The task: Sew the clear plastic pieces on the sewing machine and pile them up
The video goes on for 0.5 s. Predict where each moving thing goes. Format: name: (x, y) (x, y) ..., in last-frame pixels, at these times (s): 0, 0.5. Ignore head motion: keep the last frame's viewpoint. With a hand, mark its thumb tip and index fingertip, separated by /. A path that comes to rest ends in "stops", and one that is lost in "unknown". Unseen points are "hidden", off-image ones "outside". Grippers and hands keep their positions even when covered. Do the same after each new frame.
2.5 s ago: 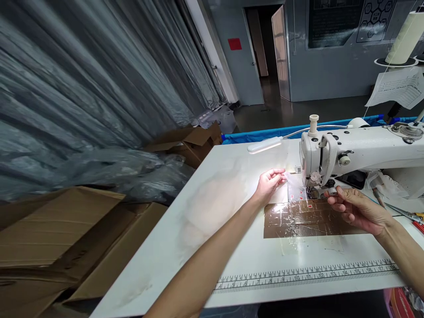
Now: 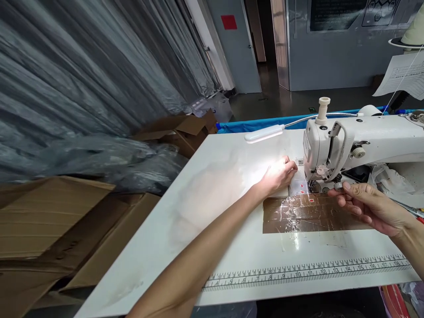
right hand: (342, 184)/(332, 202) (331, 186)/(332, 194)

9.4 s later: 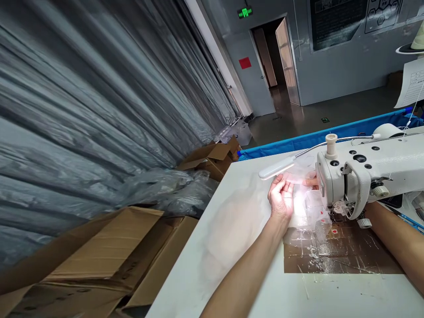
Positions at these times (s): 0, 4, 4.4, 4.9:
clear plastic piece: hidden (232, 250) (261, 246) (300, 251)
left hand: (285, 181)/(279, 176) (235, 242)/(234, 244) (266, 237)/(267, 247) (291, 236)/(292, 229)

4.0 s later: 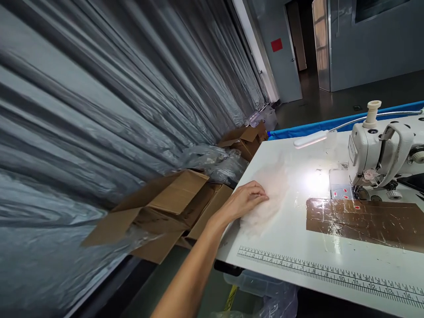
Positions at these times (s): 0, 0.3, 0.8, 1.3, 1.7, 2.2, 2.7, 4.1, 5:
clear plastic piece: (265, 202) (290, 199) (320, 215) (335, 219) (335, 223) (365, 246) (351, 213) stops
left hand: (268, 196)/(266, 199) (295, 192)/(294, 202) (313, 202)/(314, 198) (314, 199)/(317, 203) (309, 201)/(304, 209) (355, 218)/(358, 216) (337, 199)/(342, 197) (343, 193)/(340, 200) (342, 197)/(337, 204)

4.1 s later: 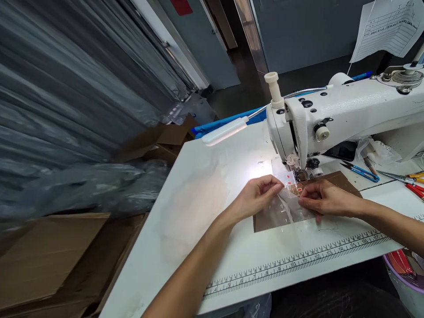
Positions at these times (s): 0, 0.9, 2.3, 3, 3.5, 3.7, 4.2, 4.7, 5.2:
clear plastic piece: (290, 204) (293, 202) (297, 202) stops
left hand: (282, 184)/(282, 191) (282, 188)/(279, 196) (299, 209)/(298, 211) (295, 206)/(296, 207) (292, 204)/(292, 208) (292, 206)/(293, 208) (295, 208)/(295, 210) (295, 204)/(299, 203) (296, 203)/(298, 204)
right hand: (297, 200)/(304, 209) (308, 195)/(295, 193) (307, 197)/(295, 192) (309, 196)/(296, 192) (307, 199)/(294, 194) (306, 198)/(296, 193) (307, 197)/(297, 192) (313, 193)/(298, 191) (312, 200)/(298, 201)

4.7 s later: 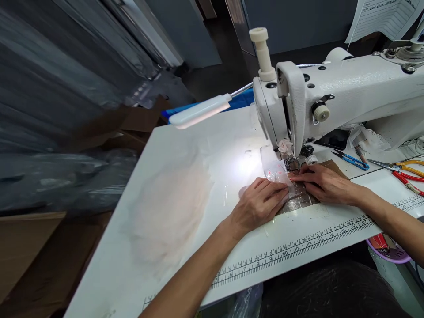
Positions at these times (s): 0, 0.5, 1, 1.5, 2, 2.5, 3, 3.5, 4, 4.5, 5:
clear plastic piece: (291, 193) (290, 194) (286, 192) (285, 191) (286, 190) (289, 187) (287, 185) (286, 185) (289, 188) stops
left hand: (286, 194)/(290, 193) (287, 193)/(290, 194) (289, 210)/(286, 182) (286, 201)/(284, 183) (285, 197)/(285, 175) (288, 190)/(285, 176) (284, 181)/(282, 171) (283, 183)/(284, 171) (287, 192)/(287, 185) (287, 192)/(286, 196) (287, 191)/(290, 193)
right hand: (305, 183)/(289, 181) (304, 190)/(289, 192) (304, 192)/(289, 193) (305, 192)/(289, 194) (304, 193)/(289, 193) (303, 191)/(287, 189) (300, 185)/(286, 182) (300, 185)/(286, 185) (301, 183)/(285, 177) (303, 182)/(287, 178) (303, 182)/(288, 179)

